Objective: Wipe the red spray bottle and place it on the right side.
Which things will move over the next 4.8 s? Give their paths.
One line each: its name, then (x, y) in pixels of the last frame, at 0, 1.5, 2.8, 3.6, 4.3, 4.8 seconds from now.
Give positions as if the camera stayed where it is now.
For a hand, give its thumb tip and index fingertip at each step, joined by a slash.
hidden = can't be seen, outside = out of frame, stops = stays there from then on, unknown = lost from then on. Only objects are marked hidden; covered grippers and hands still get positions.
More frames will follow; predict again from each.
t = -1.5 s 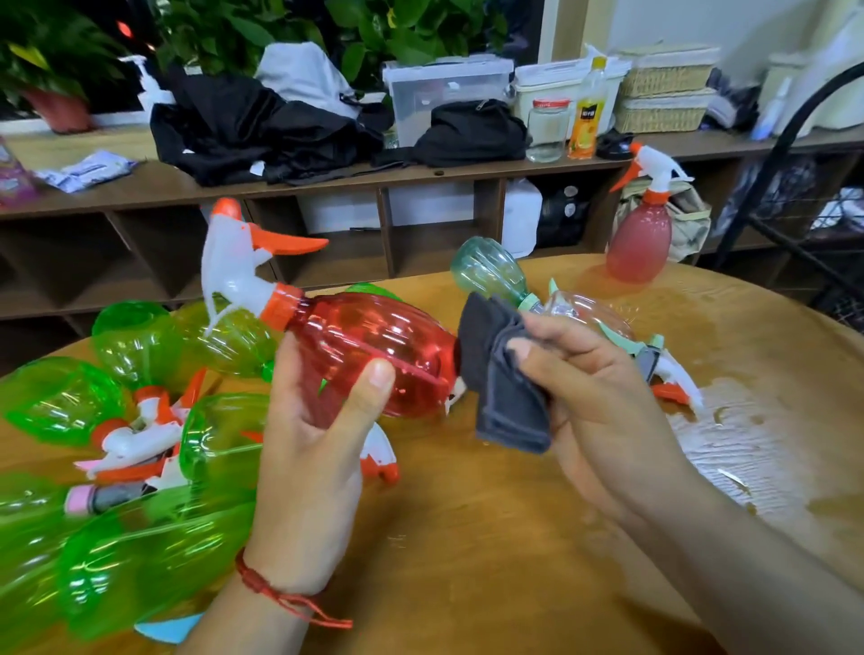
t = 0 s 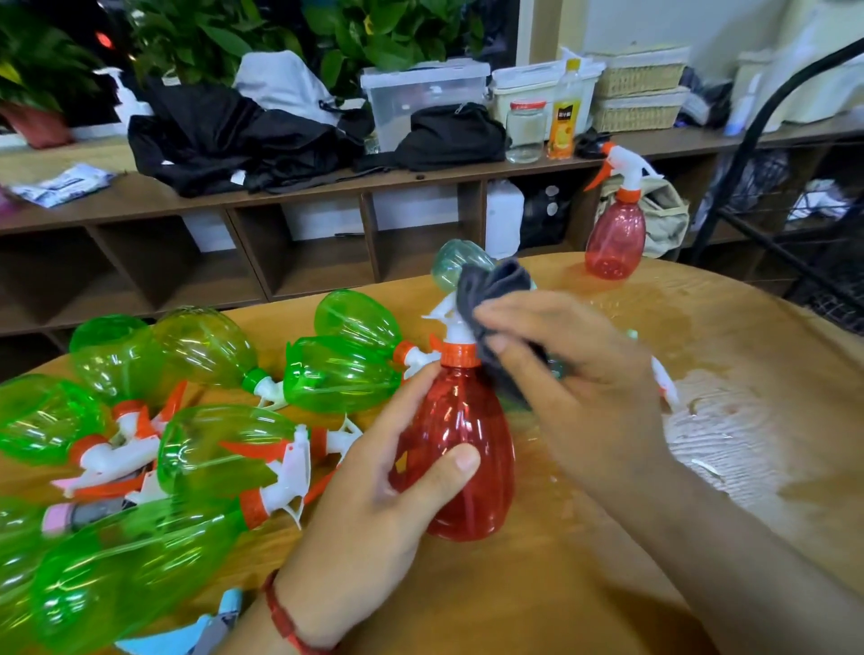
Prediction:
red spray bottle: (459, 435) (449, 426) (421, 384) (432, 413) (457, 440) (455, 430)
dark gray cloth: (497, 311) (511, 342) (488, 384) (509, 331) (466, 327) (449, 319)
left hand: (476, 462)/(448, 365) (447, 460)/(437, 362) (408, 418)/(406, 360) (469, 467)/(414, 354) (500, 486)/(463, 364) (494, 483)/(455, 361)
right hand: (501, 335)/(488, 311) (521, 318)/(512, 275) (479, 353)/(472, 314) (519, 319)/(519, 279) (466, 327)/(453, 299) (470, 331)/(450, 307)

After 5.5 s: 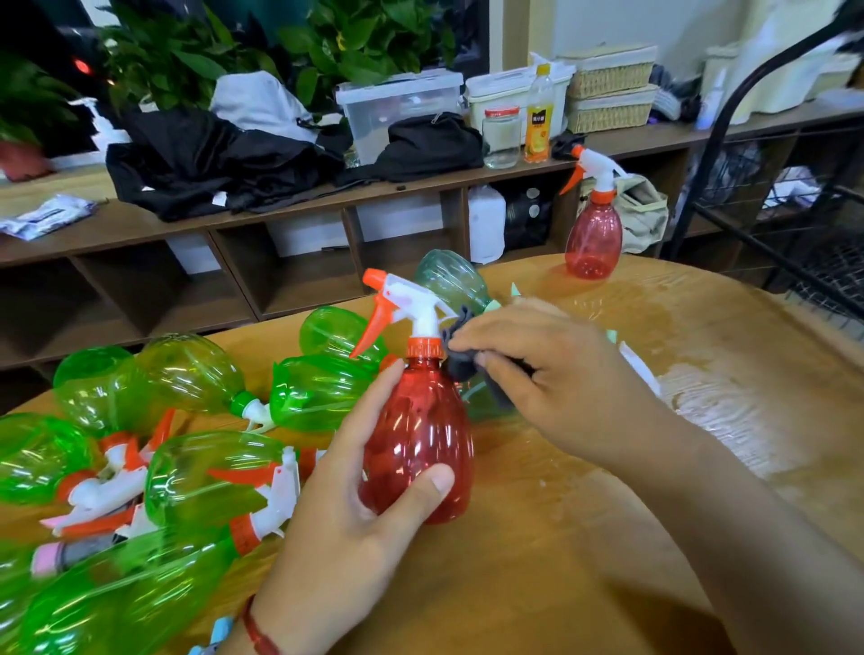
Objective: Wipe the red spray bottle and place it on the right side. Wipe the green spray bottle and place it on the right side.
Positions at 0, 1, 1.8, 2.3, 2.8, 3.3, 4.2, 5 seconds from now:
red spray bottle: (420, 429) (441, 443) (427, 439) (427, 434) (443, 429) (580, 301) (643, 260) (642, 262)
dark gray cloth: (473, 354) (533, 342) (518, 348) (513, 358) (524, 364) (675, 260) (678, 222) (596, 376)
left hand: (456, 477)/(408, 369) (470, 502)/(443, 385) (455, 490)/(427, 378) (447, 489)/(426, 377) (451, 472)/(423, 375) (470, 485)/(453, 409) (475, 484)/(458, 400) (449, 473)/(444, 418)
right hand: (489, 346)/(459, 335) (537, 316)/(503, 299) (532, 329)/(495, 316) (520, 314)/(495, 292) (508, 303)/(498, 326) (692, 189)/(666, 217) (679, 196)/(670, 205) (560, 348)/(564, 330)

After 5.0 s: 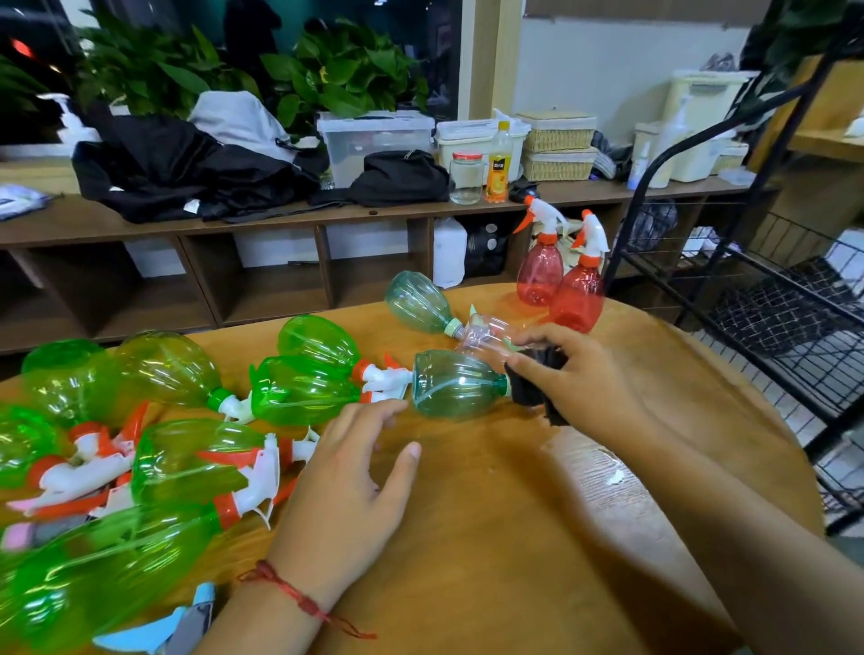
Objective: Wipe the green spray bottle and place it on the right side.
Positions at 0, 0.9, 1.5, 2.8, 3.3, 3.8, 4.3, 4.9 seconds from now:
dark gray cloth: (536, 378) (540, 470) (513, 532) (428, 381) (418, 392) (426, 380) (407, 405) (405, 405)
teal-green spray bottle with gray head: (462, 384) (475, 440) (432, 475) (369, 393) (363, 401) (386, 417) (380, 418) (373, 409)
left hand: (417, 451)/(414, 407) (420, 438)/(373, 491) (452, 463)/(439, 418) (417, 460)/(358, 348) (408, 462)/(356, 347) (419, 481)/(385, 360) (412, 478)/(378, 364) (417, 469)/(366, 357)
right hand: (509, 355)/(512, 341) (488, 420)/(494, 378) (470, 512)/(458, 431) (428, 383)/(416, 341) (423, 401)/(407, 375) (434, 394)/(402, 358) (437, 404)/(401, 399) (434, 406)/(400, 406)

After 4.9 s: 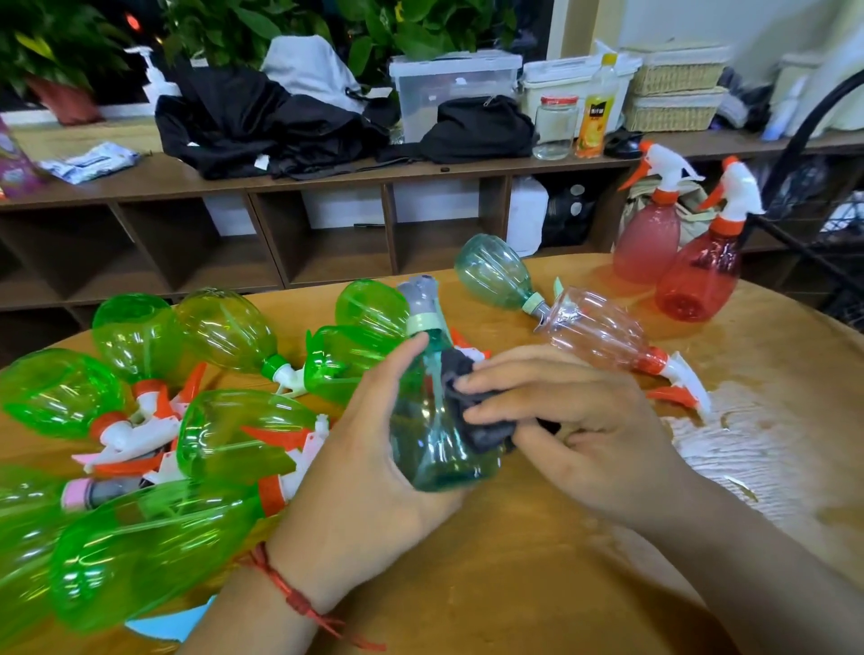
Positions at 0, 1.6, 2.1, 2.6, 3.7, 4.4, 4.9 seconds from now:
dark gray cloth: (479, 402) hidden hidden hidden (490, 359) (490, 363) (473, 372)
teal-green spray bottle with gray head: (443, 412) hidden hidden hidden (492, 425) (483, 425) (471, 423)

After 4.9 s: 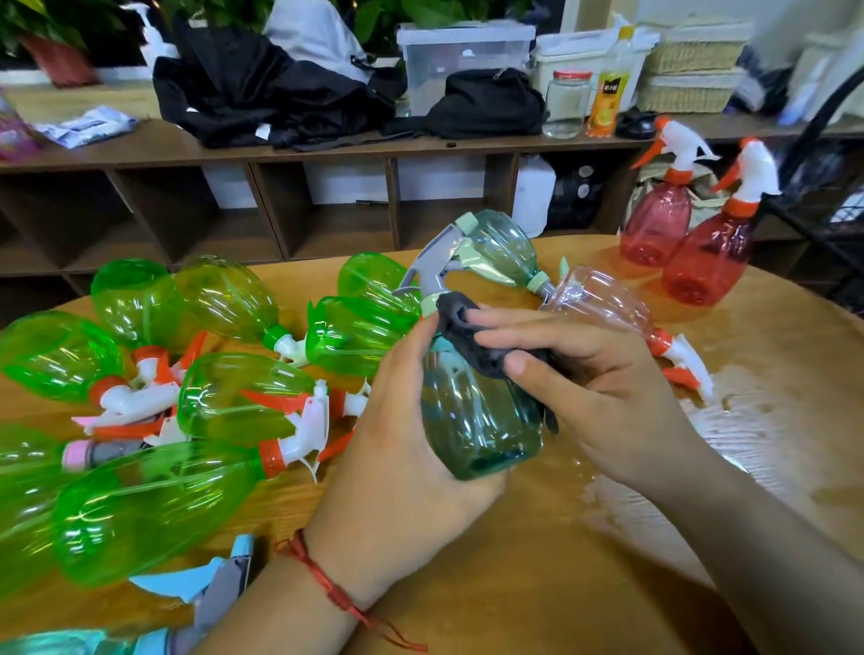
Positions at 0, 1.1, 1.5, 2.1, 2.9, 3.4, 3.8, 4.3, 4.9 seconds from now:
dark gray cloth: (479, 343) (447, 383) (481, 340) (455, 370) (497, 330) (479, 353) (506, 314) (487, 361) (492, 337)
teal-green spray bottle with gray head: (475, 394) (408, 365) (463, 383) (447, 388) (485, 388) (443, 371) (491, 383) (437, 365) (473, 394)
left hand: (523, 467)/(453, 315) (492, 436)/(408, 306) (501, 464)/(440, 313) (498, 449)/(438, 308) (536, 475)/(462, 312) (486, 447)/(424, 306) (531, 471)/(459, 306) (490, 438)/(425, 299) (508, 465)/(465, 307)
right hand: (508, 363)/(482, 337) (494, 397)/(462, 390) (513, 358)/(484, 336) (494, 392)/(471, 371) (527, 344)/(501, 319) (512, 365)/(484, 351) (537, 326)/(511, 301) (525, 371)/(500, 362) (509, 354)/(488, 332)

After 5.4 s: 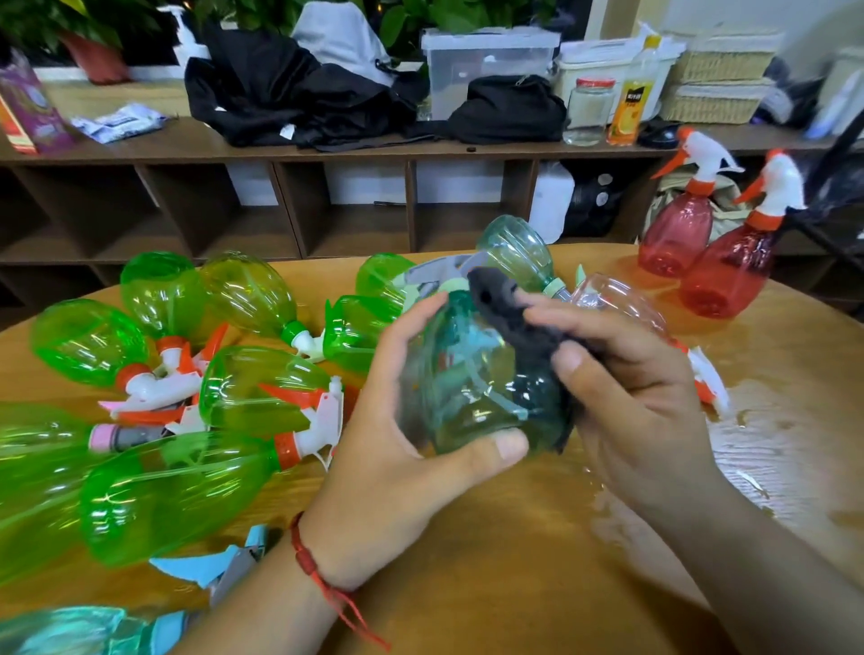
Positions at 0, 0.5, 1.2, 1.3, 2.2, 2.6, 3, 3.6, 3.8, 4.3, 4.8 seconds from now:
dark gray cloth: (524, 331) (516, 326) (521, 304) (517, 296) (522, 355) (467, 362) (488, 398) (519, 377) (508, 398) (489, 422) (540, 369)
teal-green spray bottle with gray head: (483, 371) (500, 393) (498, 381) (496, 379) (433, 337) (411, 333) (418, 323) (434, 328) (429, 326) (417, 323) (429, 325)
left hand: (513, 443)/(450, 311) (547, 474)/(477, 306) (529, 465)/(461, 306) (543, 464)/(457, 298) (467, 349)/(403, 266) (429, 351)/(397, 282) (423, 345)/(367, 266) (443, 354)/(381, 273) (441, 354)/(378, 270) (431, 350)/(364, 271) (452, 369)/(398, 281)
right hand: (557, 336)/(529, 305) (552, 343)/(521, 316) (567, 322)/(533, 289) (560, 333)/(525, 294) (509, 361)/(514, 292) (511, 390)/(492, 362) (495, 383)/(513, 362) (525, 359)/(545, 340) (514, 370)/(528, 354) (492, 374)/(498, 353) (540, 332)/(526, 302)

